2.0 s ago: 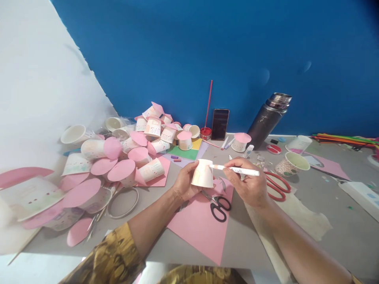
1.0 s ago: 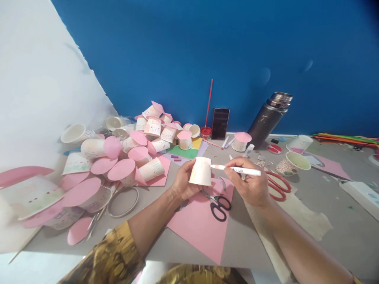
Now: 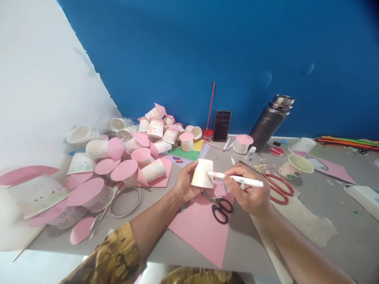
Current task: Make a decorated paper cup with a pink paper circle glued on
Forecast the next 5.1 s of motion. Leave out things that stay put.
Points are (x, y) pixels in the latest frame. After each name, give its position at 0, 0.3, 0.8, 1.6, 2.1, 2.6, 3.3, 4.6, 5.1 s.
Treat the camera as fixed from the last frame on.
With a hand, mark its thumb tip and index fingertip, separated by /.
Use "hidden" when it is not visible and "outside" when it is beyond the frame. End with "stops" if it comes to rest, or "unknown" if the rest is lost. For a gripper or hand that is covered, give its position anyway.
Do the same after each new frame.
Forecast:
white paper cup with drawings: (203, 174) (204, 174) (204, 175) (202, 174) (203, 175) (203, 176) (203, 177) (219, 164) (218, 165)
white marker with peach band: (235, 178) (234, 179) (234, 178) (238, 176) (240, 176) (239, 176) (239, 177) (247, 160) (245, 159)
left hand: (198, 161)/(210, 163) (199, 162)/(212, 163) (200, 162)/(211, 162) (197, 161)/(212, 162) (200, 162)/(212, 163) (199, 162)/(213, 162) (200, 163)/(213, 163) (206, 163)/(214, 166) (199, 160)/(208, 166)
right hand: (227, 176)/(226, 178) (224, 178)/(224, 178) (224, 177)/(223, 178) (228, 174)/(228, 177) (230, 173)/(230, 175) (230, 173)/(229, 177) (230, 174)/(229, 177) (234, 157)/(235, 153) (233, 160)/(233, 152)

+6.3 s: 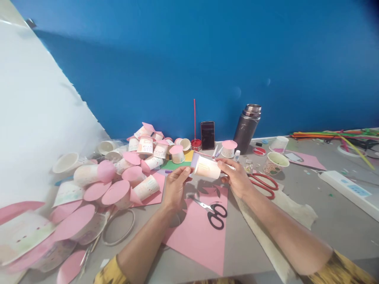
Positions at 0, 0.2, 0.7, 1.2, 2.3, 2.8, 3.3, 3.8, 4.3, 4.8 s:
white paper cup with drawings: (207, 168) (204, 172) (200, 188) (194, 198) (194, 185) (193, 201) (194, 205) (193, 198) (195, 198) (196, 197)
white marker with peach band: (228, 164) (223, 166) (231, 166) (224, 181) (222, 168) (228, 177) (224, 180) (228, 178) (223, 188) (222, 188)
left hand: (189, 168)/(192, 171) (189, 168)/(192, 174) (191, 179)/(192, 183) (192, 185)/(193, 190) (187, 177)/(183, 174) (192, 185)/(190, 188) (195, 189)/(190, 191) (195, 181)/(193, 185) stops
right hand: (217, 162)/(215, 162) (213, 169)/(214, 162) (229, 163)/(222, 166) (217, 181)/(217, 187) (219, 166)/(224, 167) (223, 174)/(225, 179) (219, 180)/(221, 182) (223, 176)/(224, 179) (218, 189)/(215, 192) (217, 190)/(214, 192)

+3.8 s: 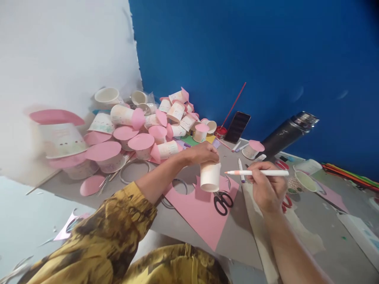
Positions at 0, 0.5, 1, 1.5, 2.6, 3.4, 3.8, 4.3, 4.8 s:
white marker with peach band: (257, 173) (253, 180) (250, 180) (249, 179) (247, 180) (247, 182) (247, 179) (252, 178) (254, 177)
right hand: (253, 169)/(251, 172) (244, 178)/(243, 180) (242, 179)/(241, 180) (242, 177)/(241, 180) (240, 179)/(239, 180) (239, 181)/(238, 185) (241, 177)/(241, 180) (244, 175)/(244, 179) (246, 174)/(246, 179)

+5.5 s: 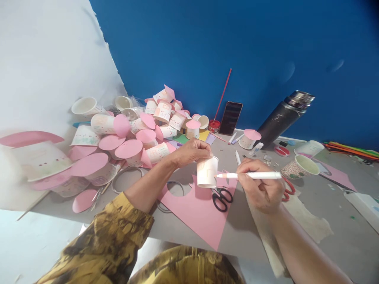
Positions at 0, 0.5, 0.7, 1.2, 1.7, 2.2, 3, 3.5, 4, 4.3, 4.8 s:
white paper cup with drawings: (207, 172) (208, 172) (207, 172) (207, 172) (209, 173) (208, 173) (208, 174) (208, 173) (208, 172) (219, 154) (226, 146)
white marker with peach band: (248, 175) (243, 179) (246, 176) (252, 173) (244, 176) (247, 174) (246, 174) (244, 177) (251, 173) (259, 155) (251, 150)
left hand: (212, 157)/(206, 160) (213, 157)/(208, 161) (212, 157)/(206, 160) (212, 156)/(206, 160) (214, 158)/(209, 162) (213, 157)/(207, 161) (214, 159)/(208, 163) (214, 159)/(208, 162) (213, 157)/(208, 161) (212, 140)/(208, 143) (213, 140)/(210, 140)
right hand: (240, 175)/(239, 177) (235, 177)/(234, 181) (239, 175)/(237, 178) (244, 171)/(242, 175) (236, 174)/(235, 178) (239, 172)/(239, 175) (237, 174)/(237, 177) (237, 176)/(237, 181) (242, 170)/(240, 173) (247, 154)/(247, 147) (234, 156)/(242, 142)

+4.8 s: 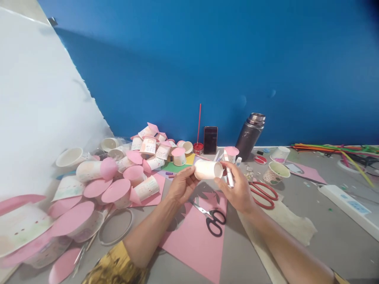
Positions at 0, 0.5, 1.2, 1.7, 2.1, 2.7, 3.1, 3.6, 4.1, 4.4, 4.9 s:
white paper cup with drawings: (208, 170) (212, 172) (224, 171) (225, 175) (216, 170) (186, 169) (187, 172) (189, 170) (195, 167) (212, 181) (217, 175)
white marker with peach band: (229, 170) (243, 145) (272, 129) (276, 123) (267, 122) (233, 155) (220, 156) stops
white marker with purple band: (225, 178) (225, 178) (225, 178) (225, 178) (225, 178) (225, 178) (226, 170) (223, 165) (235, 165) (233, 160) (237, 162)
left hand: (196, 167)/(194, 167) (199, 171)/(199, 173) (206, 183)/(210, 184) (211, 182)/(214, 187) (211, 179)/(208, 186) (181, 179)/(178, 184) (182, 184)/(179, 188) (189, 182)/(187, 187) (186, 178)/(186, 175) (198, 185)/(200, 184) (211, 183)/(212, 183)
right hand: (216, 178)/(220, 164) (224, 165)/(220, 162) (237, 160)/(229, 155) (240, 163)/(230, 157) (238, 163)/(230, 152) (209, 190)/(207, 173) (219, 176)/(223, 175) (224, 173)/(216, 163) (236, 165)/(232, 165) (228, 163)/(224, 157) (226, 163)/(225, 160)

